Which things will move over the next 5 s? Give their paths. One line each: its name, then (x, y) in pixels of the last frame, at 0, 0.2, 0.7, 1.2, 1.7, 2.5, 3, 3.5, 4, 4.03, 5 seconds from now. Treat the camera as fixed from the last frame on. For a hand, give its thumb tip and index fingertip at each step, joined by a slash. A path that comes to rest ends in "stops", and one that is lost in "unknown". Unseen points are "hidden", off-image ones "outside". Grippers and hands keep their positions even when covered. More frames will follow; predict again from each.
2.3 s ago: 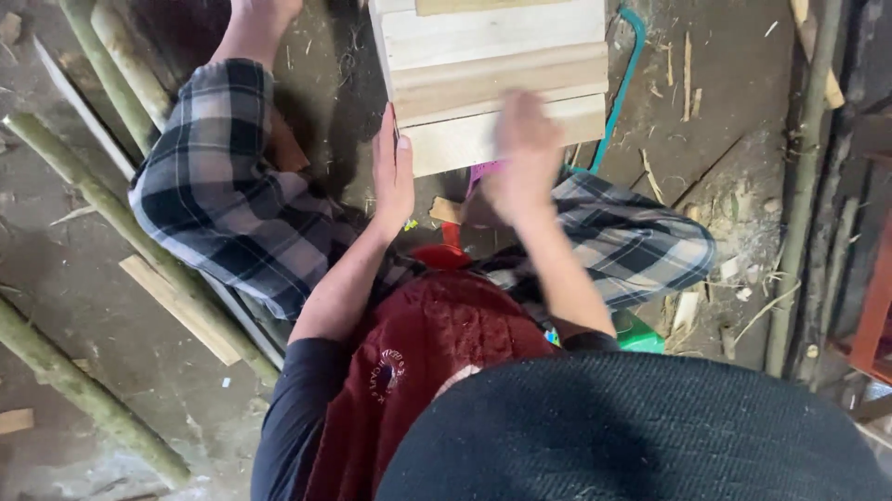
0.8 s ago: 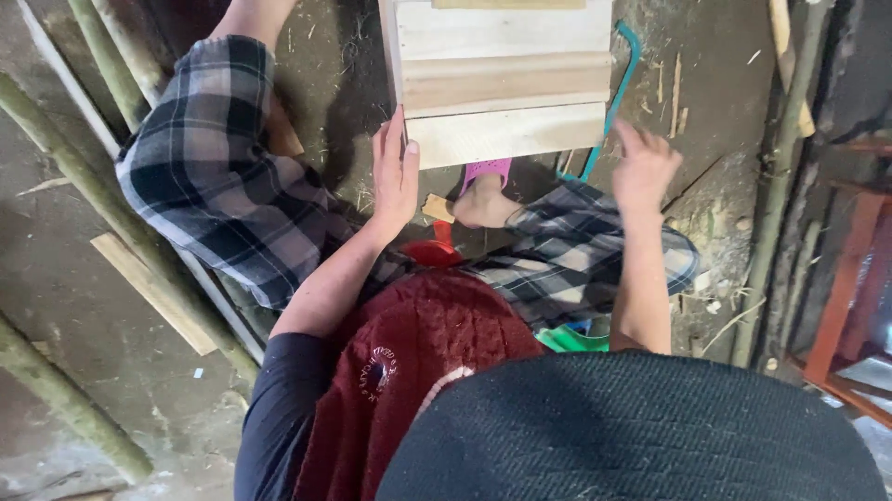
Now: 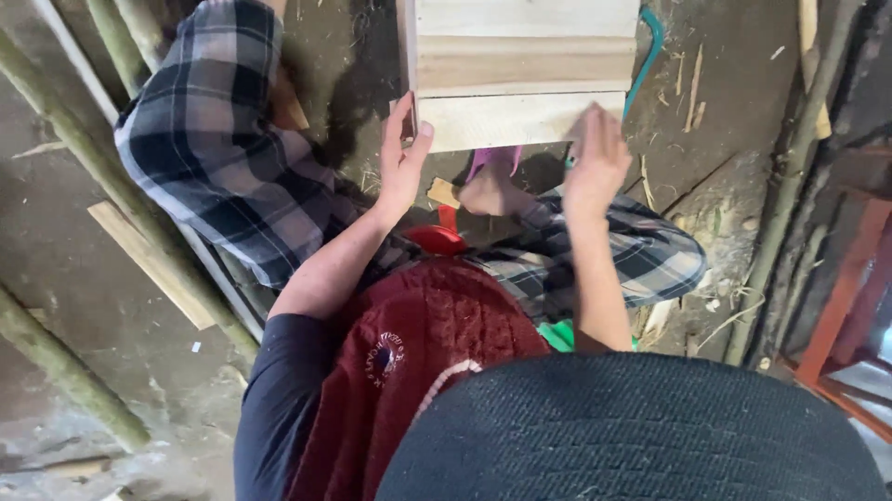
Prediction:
brown sandpaper piece: (585, 122) (451, 139) (551, 88) (576, 61) (587, 59) (596, 63) outside (574, 11) outside outside outside
short loose wooden slat: outside outside outside outside outside outside (497, 84) (505, 105) (500, 103) (502, 100) (510, 99)
left hand: (428, 127)/(409, 94) (421, 125)/(410, 97) (426, 131)/(408, 94) (430, 136)/(403, 95) (420, 129)/(397, 92) outside (484, 121)/(479, 65) (483, 145)/(462, 64) stops
right hand: (579, 116)/(565, 127) (461, 170)/(453, 138) (545, 102)/(550, 70) (552, 68)/(557, 43) (574, 65)/(570, 38) (606, 87)/(604, 46) outside (563, 7)/outside outside outside outside

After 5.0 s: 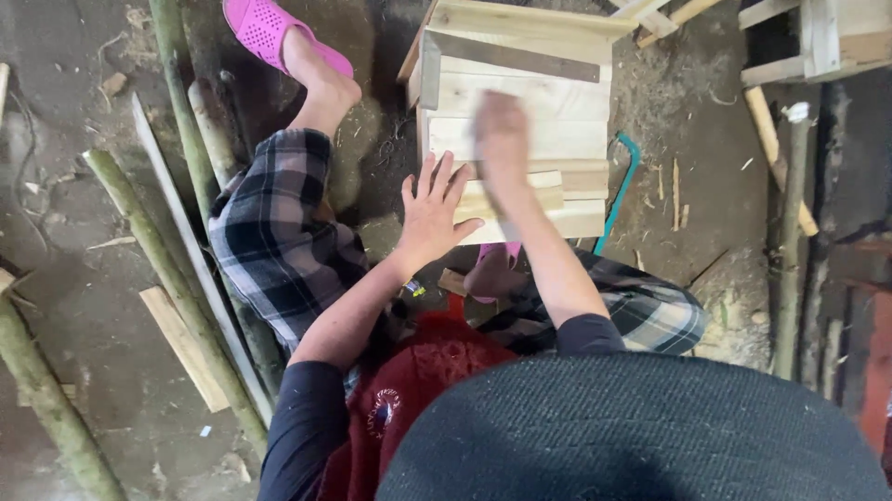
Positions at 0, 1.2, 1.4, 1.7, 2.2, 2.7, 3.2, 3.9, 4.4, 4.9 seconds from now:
brown sandpaper piece: (493, 111) (604, 87) (549, 85) (464, 95) (429, 85) (428, 83) (620, 142) (672, 82) (577, 26) (547, 4)
metal try square: (495, 54) (482, 165) (480, 162) (471, 164) (468, 164) (478, 161) (472, 96) (563, 96) stops
left hand: (483, 223)/(466, 168) (431, 193)/(413, 185) (443, 191)/(407, 160) (438, 193)/(403, 152) (433, 193)/(404, 156) (438, 188)/(410, 154) (423, 119)/(397, 90) (474, 137)/(464, 84) (518, 25)/outside outside
right hand: (488, 121)/(482, 105) (611, 111)/(606, 67) (546, 91)/(543, 77) (468, 99)/(453, 81) (437, 84)/(424, 63) (450, 92)/(428, 70) (627, 145)/(624, 139) (679, 101)/(674, 75) (577, 33)/outside (565, 12)/outside

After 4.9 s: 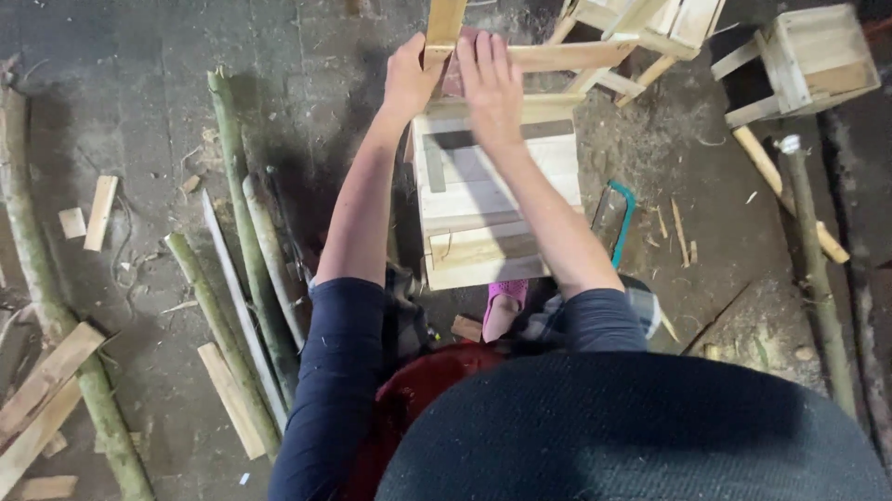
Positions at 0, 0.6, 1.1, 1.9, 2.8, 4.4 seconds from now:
brown sandpaper piece: (463, 67) (530, 64) (538, 97) (459, 103) (565, 86) (585, 82)
left hand: (443, 67)/(433, 52) (438, 63)/(422, 40) (438, 52)/(429, 39) (430, 87)/(421, 77) (471, 40)/(459, 35) (468, 42)/(446, 41)
right hand: (483, 69)/(470, 36) (526, 72)/(530, 36) (532, 96)/(541, 76) (459, 107)/(461, 80) (574, 90)/(576, 82) (586, 80)/(591, 71)

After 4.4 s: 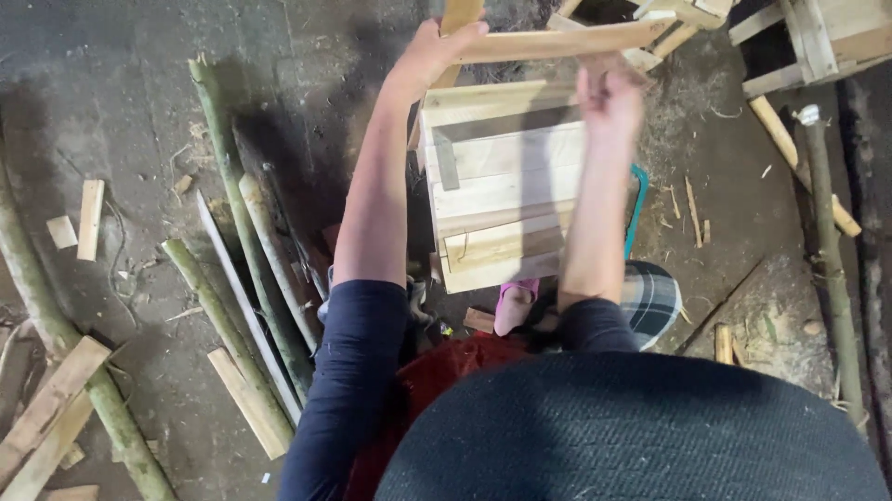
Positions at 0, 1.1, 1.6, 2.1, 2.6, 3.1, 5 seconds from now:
brown sandpaper piece: (605, 70) hidden (737, 61) (547, 49) (591, 103) (488, 87) (585, 60)
left hand: (479, 33)/(454, 30) outside (469, 23)/(450, 0) (446, 49)/(443, 19) (447, 55)/(441, 29) (443, 67)/(445, 35) unknown

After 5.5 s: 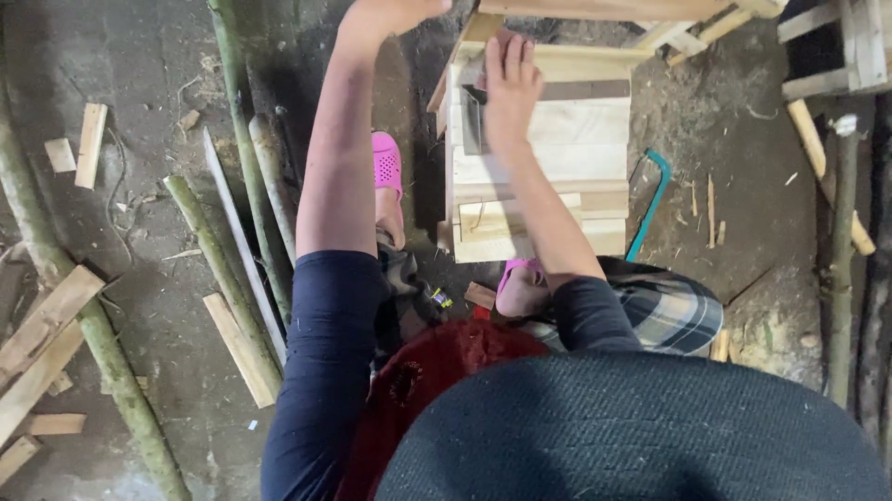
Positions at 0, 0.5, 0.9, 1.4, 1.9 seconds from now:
brown sandpaper piece: (493, 61) (563, 123) (601, 138) (589, 174) (619, 174)
left hand: (441, 4)/outside (451, 94)/(435, 88) (469, 118)/(429, 93) (467, 124)/(434, 103) (468, 138)/(442, 110)
right hand: (505, 60)/(501, 34) (557, 118)/(551, 108) (588, 140)/(590, 122) (597, 190)/(590, 161) (621, 191)/(628, 165)

